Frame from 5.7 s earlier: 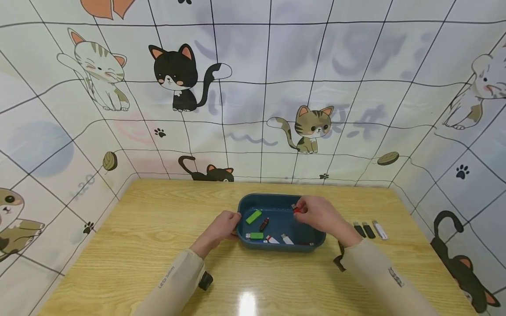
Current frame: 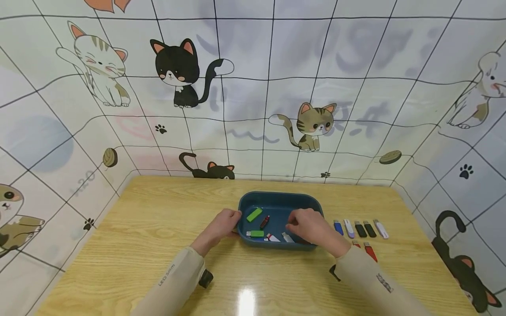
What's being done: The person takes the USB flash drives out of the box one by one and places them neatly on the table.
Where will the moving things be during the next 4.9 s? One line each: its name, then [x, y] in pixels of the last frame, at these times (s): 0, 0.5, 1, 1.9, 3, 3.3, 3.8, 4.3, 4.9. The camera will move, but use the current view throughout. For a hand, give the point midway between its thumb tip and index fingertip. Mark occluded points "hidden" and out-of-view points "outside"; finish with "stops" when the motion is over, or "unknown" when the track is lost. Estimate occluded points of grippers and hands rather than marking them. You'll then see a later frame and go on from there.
white USB flash drive: [288, 238] [287, 236] [286, 235] [286, 231] [307, 218] [322, 219] [344, 222] [363, 228] [385, 248]
right hand: [291, 228] [289, 237] [289, 242] [294, 234] [310, 222] [325, 223] [347, 226] [367, 230] [386, 243]

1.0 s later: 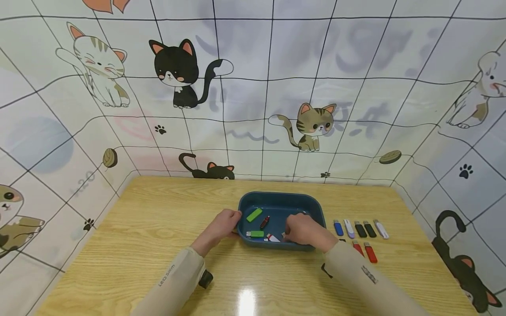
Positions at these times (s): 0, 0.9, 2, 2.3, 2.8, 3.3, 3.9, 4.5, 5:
white USB flash drive: [285, 235] [285, 231] [307, 218] [321, 219] [344, 222] [363, 228] [385, 248] [383, 255] [383, 255]
right hand: [289, 242] [294, 234] [310, 222] [324, 224] [347, 226] [366, 230] [386, 243] [383, 252] [383, 253]

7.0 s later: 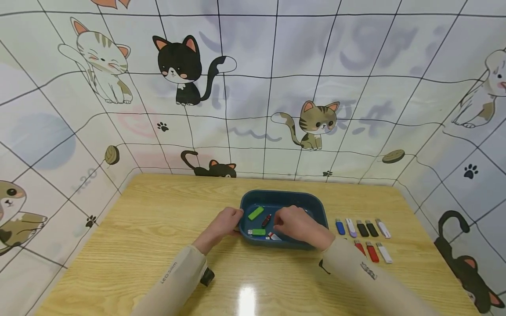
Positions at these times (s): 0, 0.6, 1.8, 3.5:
white USB flash drive with red band: [274, 236] [272, 234] [283, 223] [374, 233]
right hand: [278, 230] [277, 239] [287, 227] [374, 227]

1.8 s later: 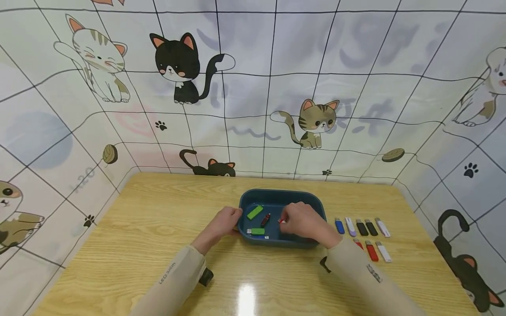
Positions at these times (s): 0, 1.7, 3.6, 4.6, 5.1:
white USB flash drive with red band: [282, 222] [374, 232] [395, 250] stops
right hand: [286, 226] [374, 226] [403, 231] [329, 203] [323, 208]

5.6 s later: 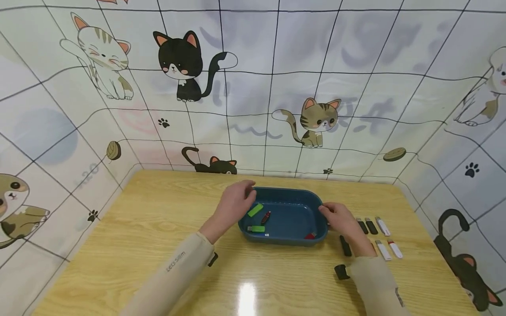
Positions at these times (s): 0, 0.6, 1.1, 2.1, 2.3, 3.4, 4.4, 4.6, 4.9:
black and dark red USB flash drive: [266, 218] hidden hidden [259, 199] [251, 199] [209, 216] [204, 227] stops
left hand: [258, 190] [275, 212] [274, 215] [263, 203] [256, 202] [214, 215] [208, 225] [208, 225] [213, 207]

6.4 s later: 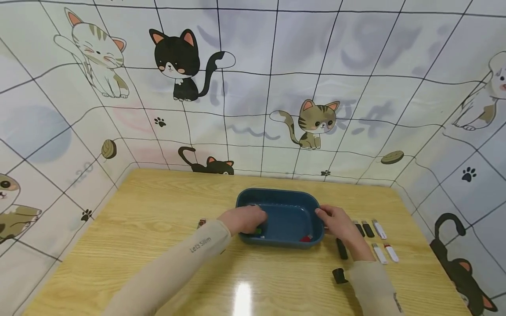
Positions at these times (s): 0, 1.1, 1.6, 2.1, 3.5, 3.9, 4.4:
blue USB flash drive: hidden [262, 225] hidden hidden [219, 204] [199, 211] [188, 224]
left hand: [261, 229] [266, 222] [265, 229] [265, 227] [223, 209] [203, 215] [192, 226]

